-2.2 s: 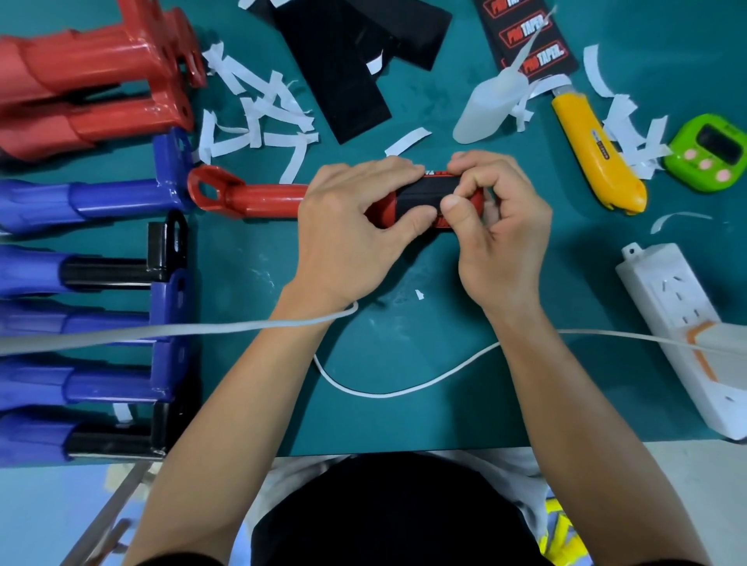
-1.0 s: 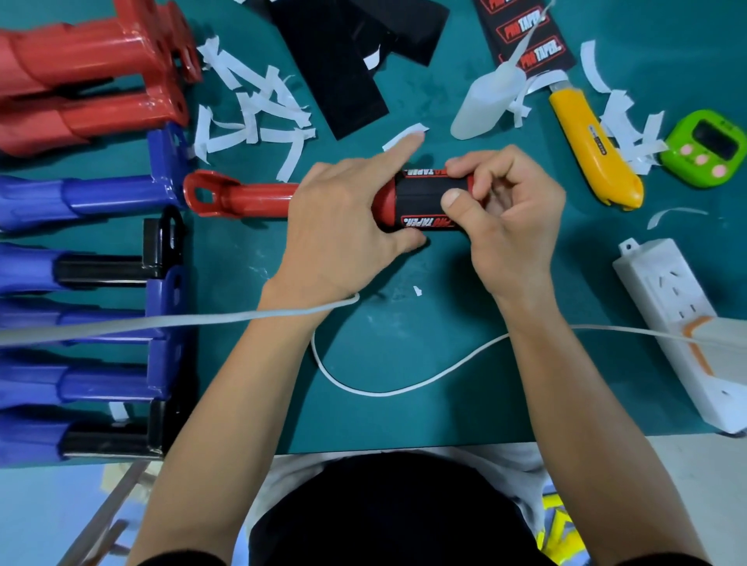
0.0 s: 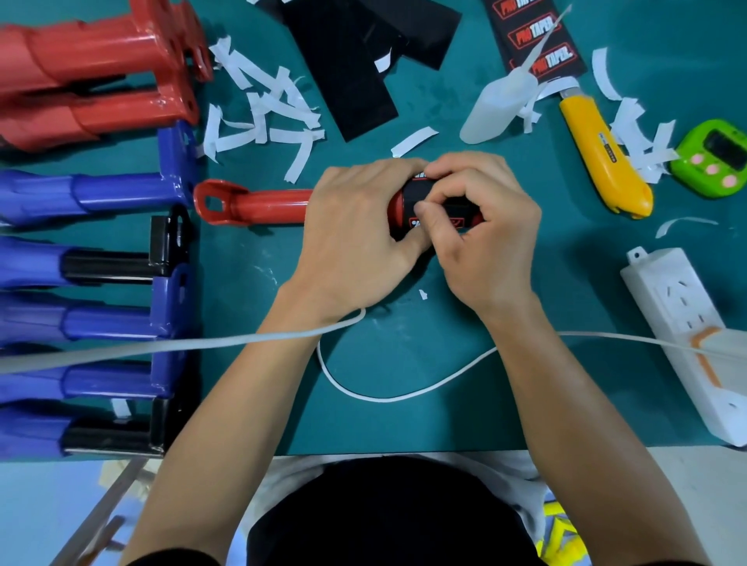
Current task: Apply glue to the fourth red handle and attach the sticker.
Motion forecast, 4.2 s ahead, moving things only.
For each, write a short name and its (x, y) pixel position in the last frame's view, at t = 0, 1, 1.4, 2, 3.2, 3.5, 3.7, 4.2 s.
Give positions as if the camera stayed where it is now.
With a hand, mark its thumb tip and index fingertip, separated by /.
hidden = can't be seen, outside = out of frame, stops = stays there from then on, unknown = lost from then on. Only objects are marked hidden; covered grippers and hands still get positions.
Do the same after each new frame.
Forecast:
left hand: (427, 218)/(422, 173) (425, 228)/(423, 172) (440, 212)/(426, 177) (431, 202)/(426, 168) (434, 206)/(429, 167) (427, 198)/(430, 166) (420, 194)/(430, 171) (404, 222)/(425, 165)
right hand: (430, 202)/(436, 208) (467, 207)/(475, 215) (472, 198)/(475, 207) (474, 201)/(476, 210) (478, 196)/(477, 205) (471, 201)/(474, 200) (469, 199)/(461, 173) (472, 198)/(460, 178)

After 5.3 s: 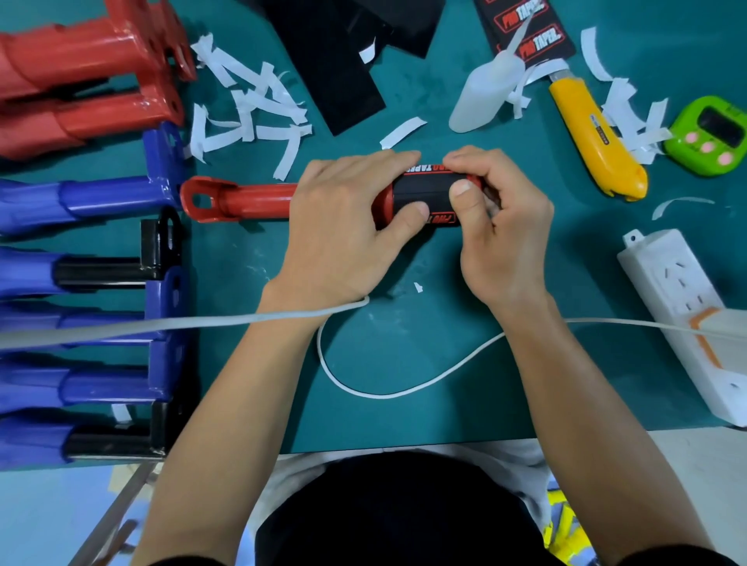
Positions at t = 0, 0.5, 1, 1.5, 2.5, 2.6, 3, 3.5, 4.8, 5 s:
right hand: (464, 180)/(450, 167) (457, 201)/(446, 169) (453, 214)/(461, 205) (458, 213)/(465, 195) (468, 200)/(466, 201) (468, 200)/(465, 200) (469, 199)/(465, 200) (462, 207)/(459, 180) (459, 185)/(456, 180) (452, 185)/(456, 177)

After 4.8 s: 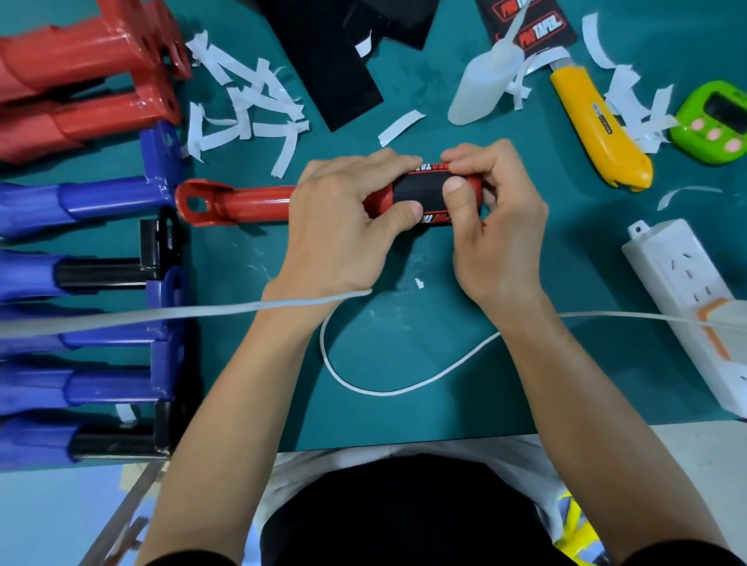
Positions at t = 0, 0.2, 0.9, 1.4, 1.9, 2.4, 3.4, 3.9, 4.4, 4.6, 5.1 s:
red handle with black sticker: (379, 201) (379, 200) (377, 199) (381, 198) (377, 190) (368, 173) stops
translucent white glue bottle: (486, 83) (486, 83) (486, 83) (486, 83) (491, 90) (531, 93) (551, 83) (530, 112) (508, 142) (502, 139) (502, 139)
left hand: (417, 205)/(417, 162) (415, 202)/(417, 160) (424, 209)/(416, 156) (421, 229)/(406, 159) (405, 210)/(399, 147) (410, 201)/(385, 122) (417, 187)/(385, 124) stops
right hand: (459, 177)/(456, 172) (451, 177)/(455, 169) (438, 186)/(451, 176) (528, 139)/(518, 128) (470, 122)/(486, 81) (515, 129)/(531, 102) (524, 97)/(509, 106) unknown

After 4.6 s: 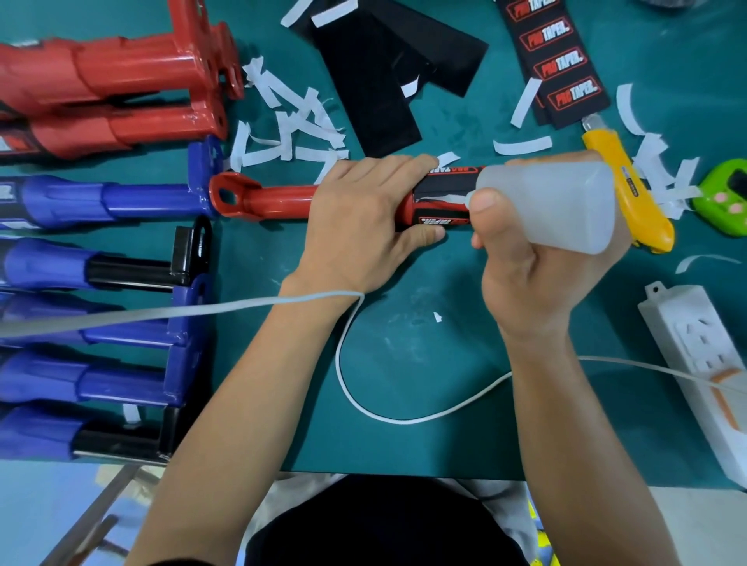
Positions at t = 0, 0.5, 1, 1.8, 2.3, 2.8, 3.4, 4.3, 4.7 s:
translucent white glue bottle: (546, 204) (546, 203) (545, 202) (544, 204) (547, 208) (542, 208) (542, 209) (560, 194) (552, 200)
right hand: (495, 177)/(491, 206) (493, 179)/(492, 202) (491, 176)/(492, 199) (493, 176)/(498, 190) (494, 178)/(496, 195) (493, 179)/(496, 191) (490, 178)/(499, 191) (502, 164)/(492, 191) (497, 173)/(492, 200)

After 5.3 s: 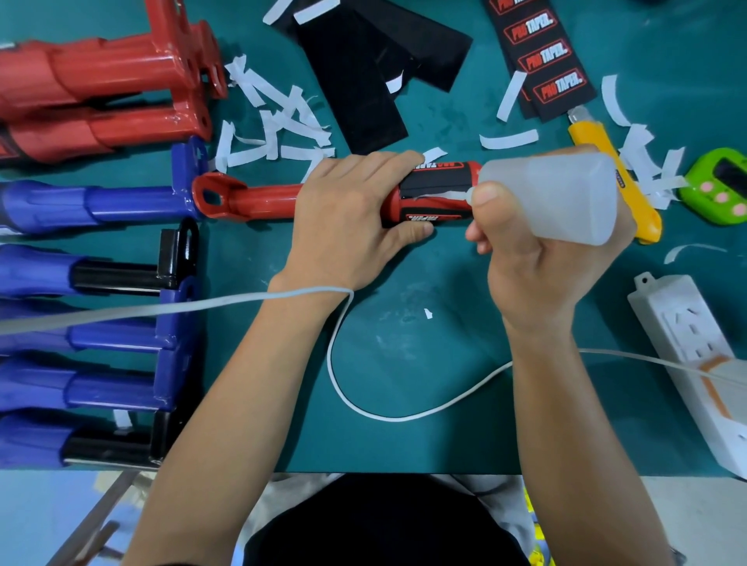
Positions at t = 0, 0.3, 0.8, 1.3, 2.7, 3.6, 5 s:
translucent white glue bottle: (549, 196) (555, 197) (556, 197) (562, 197) (584, 193) (611, 190) (605, 194)
right hand: (496, 164)/(491, 189) (503, 164)/(492, 196) (505, 163)/(497, 189) (513, 164)/(504, 191) (532, 152)/(525, 185) (555, 146)/(548, 187) (549, 148)/(550, 180)

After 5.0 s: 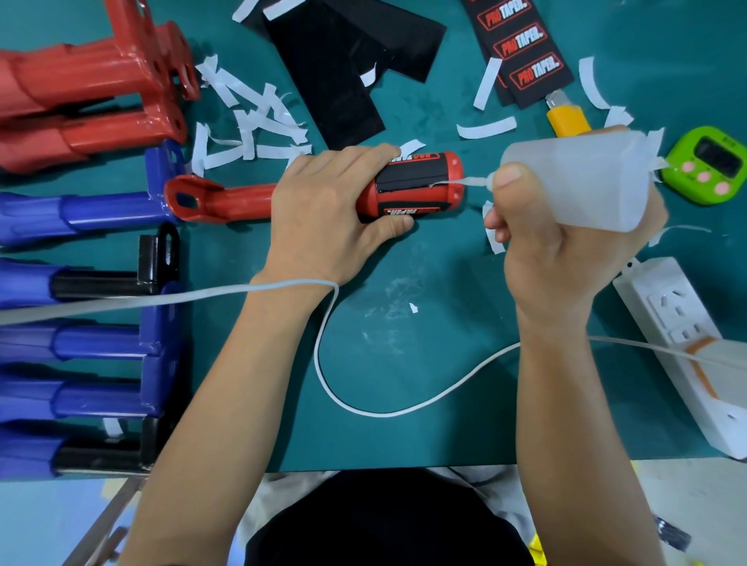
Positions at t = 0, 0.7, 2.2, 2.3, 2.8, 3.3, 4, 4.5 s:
red handle with black sticker: (368, 196) (368, 196) hidden hidden (380, 202) (381, 208) stops
translucent white glue bottle: (574, 180) (601, 178) hidden (469, 62) stops
right hand: (515, 135)/(519, 168) (543, 138)/(539, 177) unknown

